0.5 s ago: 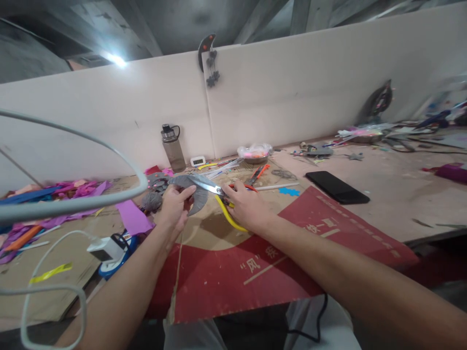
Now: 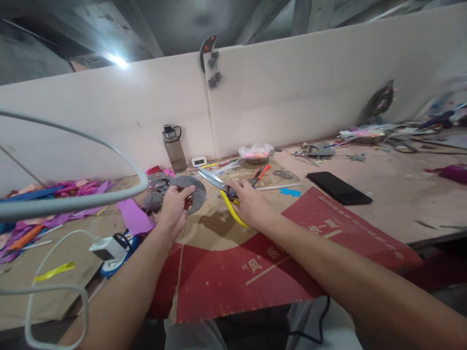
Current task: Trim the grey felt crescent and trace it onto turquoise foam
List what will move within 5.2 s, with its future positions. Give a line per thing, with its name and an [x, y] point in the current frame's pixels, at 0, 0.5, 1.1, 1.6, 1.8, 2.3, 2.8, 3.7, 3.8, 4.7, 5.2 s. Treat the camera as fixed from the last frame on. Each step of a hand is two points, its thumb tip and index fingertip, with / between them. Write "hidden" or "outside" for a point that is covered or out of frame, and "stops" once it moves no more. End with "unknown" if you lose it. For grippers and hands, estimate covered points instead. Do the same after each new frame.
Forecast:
grey felt crescent: [193, 185] [187, 179] [188, 179] [189, 177] [190, 178] [191, 179] [191, 177] [195, 178] [197, 178] [215, 190] [191, 187]
scissors with yellow and red handles: [228, 193] [224, 193] [223, 194] [225, 194] [225, 195] [227, 192] [225, 193] [231, 187] [232, 186] [241, 177] [226, 193]
left hand: [198, 186]/[193, 186] [191, 181]/[187, 183] [194, 183]/[184, 186] [192, 180]/[188, 183] [193, 180]/[188, 185] [190, 179]/[190, 182] [192, 179]/[190, 180] [196, 182]/[190, 185] [197, 182]/[192, 185] [218, 193]/[218, 194] [201, 189]/[197, 184]

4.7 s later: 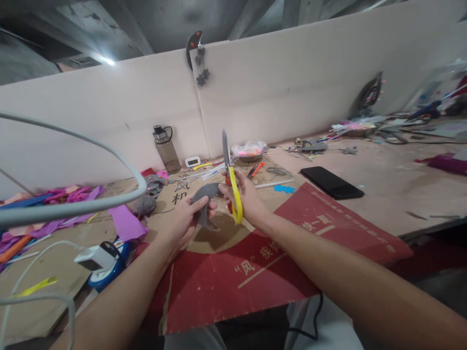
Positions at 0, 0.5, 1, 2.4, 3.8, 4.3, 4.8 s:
grey felt crescent: [205, 193] [180, 190] [179, 189] [180, 190] [181, 190] [183, 187] [185, 188]
scissors with yellow and red handles: [231, 178] [217, 194] stops
left hand: [208, 195]/[209, 195] [191, 192]/[187, 187] stops
right hand: [219, 184]/[223, 174] [221, 201]/[216, 187] [221, 199]/[217, 189] [222, 200]/[219, 193] stops

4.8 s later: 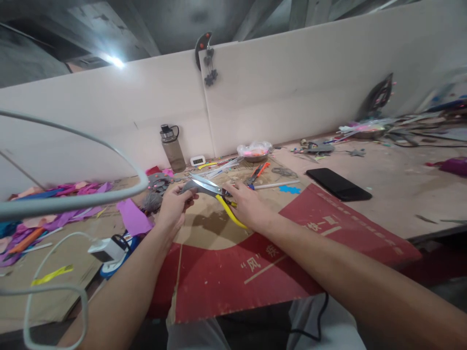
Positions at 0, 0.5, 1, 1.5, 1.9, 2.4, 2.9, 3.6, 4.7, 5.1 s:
grey felt crescent: [193, 186] [205, 186] [218, 184] [225, 170] [215, 179] [193, 185] [203, 195] [222, 216] [202, 199] [212, 217]
scissors with yellow and red handles: [223, 194] [232, 180] [237, 175] [250, 173] [240, 180] [229, 190] [221, 214] [226, 218] stops
left hand: [199, 189]/[193, 188] [200, 188]/[195, 188] [196, 180]/[199, 186] [179, 180]/[180, 186] [207, 183]/[207, 183] [191, 183]/[187, 186] [200, 188]/[193, 194] [220, 209]/[220, 209] [197, 191]/[193, 192] [207, 204]/[201, 203]
right hand: [229, 201]/[223, 190] [225, 188]/[227, 176] [225, 189]/[229, 177] [234, 176]/[241, 168] [223, 189]/[232, 176] [220, 196]/[225, 193] [224, 211]/[229, 218] [223, 196]/[221, 199] [229, 186]/[229, 186] [223, 189]/[225, 191]

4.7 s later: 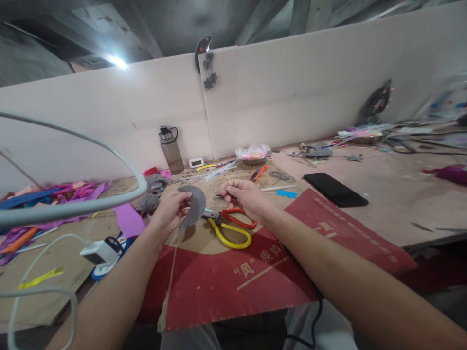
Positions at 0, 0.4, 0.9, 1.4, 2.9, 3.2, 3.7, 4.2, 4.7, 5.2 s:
grey felt crescent: [197, 202] [207, 221] [202, 224] [202, 224] [202, 224] [202, 224] [208, 207] [211, 198] [197, 195] [184, 187]
left hand: [192, 194]/[188, 195] [203, 208]/[197, 206] [214, 199]/[213, 205] [210, 197]/[212, 198] [217, 202]/[219, 207] [200, 197]/[196, 207] [208, 220]/[202, 219] [216, 217]/[212, 211] [200, 196]/[196, 195] [186, 187]/[181, 187]
right hand: [224, 190]/[225, 190] [218, 193]/[220, 195] [211, 197]/[210, 198] [210, 197]/[212, 191] [214, 198]/[218, 200] [220, 236]/[234, 252] [219, 200]/[219, 202] [217, 205]/[217, 209] [217, 211]/[222, 213] [224, 230]/[222, 218]

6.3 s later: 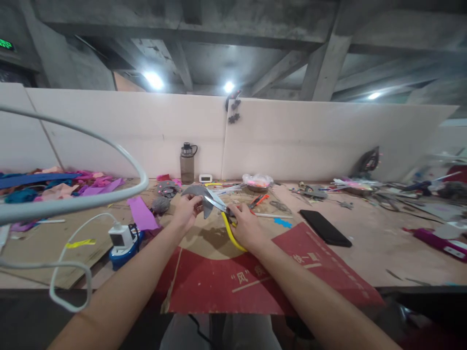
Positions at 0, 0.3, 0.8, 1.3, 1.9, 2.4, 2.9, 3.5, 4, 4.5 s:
grey felt crescent: [201, 192] [203, 192] [202, 194] [203, 195] [208, 196] [207, 197] [209, 199] [209, 202] [212, 198] [219, 197]
scissors with yellow and red handles: [227, 211] [228, 211] [227, 211] [227, 211] [231, 211] [229, 211] [229, 211] [229, 213] [235, 207] [240, 203]
left hand: [205, 196]/[201, 195] [206, 197]/[201, 196] [205, 198]/[201, 196] [205, 198]/[200, 196] [206, 197]/[201, 197] [205, 198]/[202, 196] [206, 200]/[205, 196] [204, 201]/[204, 197] [206, 201]/[199, 201] [214, 201]/[207, 201]
right hand: [230, 221]/[227, 209] [231, 219]/[227, 206] [231, 217]/[227, 203] [231, 216]/[226, 202] [233, 215]/[228, 207] [232, 217]/[228, 206] [232, 216]/[229, 209] [232, 219]/[227, 212] [235, 214]/[230, 203] [226, 212]/[228, 199]

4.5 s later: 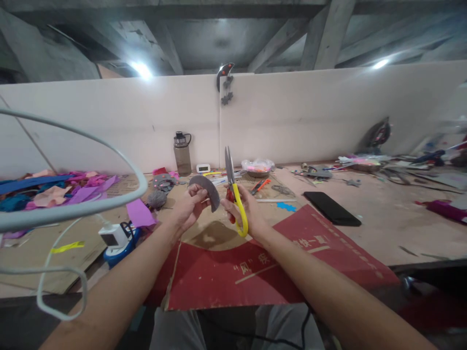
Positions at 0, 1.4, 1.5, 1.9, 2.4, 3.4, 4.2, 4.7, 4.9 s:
grey felt crescent: [208, 186] [189, 187] [189, 187] [193, 187] [195, 187] [196, 183] [198, 183] [198, 186] [200, 188]
scissors with yellow and red handles: [234, 190] [226, 198] stops
left hand: [209, 191]/[202, 192] [194, 185]/[193, 185] [193, 185]/[193, 184] [194, 186]/[195, 185] [192, 186]/[196, 184] [191, 185]/[193, 186] [199, 188]/[196, 186] [200, 192]/[198, 188] [201, 195]/[200, 190]
right hand: [222, 201]/[224, 187] [230, 208]/[228, 196] [230, 208]/[227, 196] [232, 204]/[228, 195] [235, 204]/[229, 198] stops

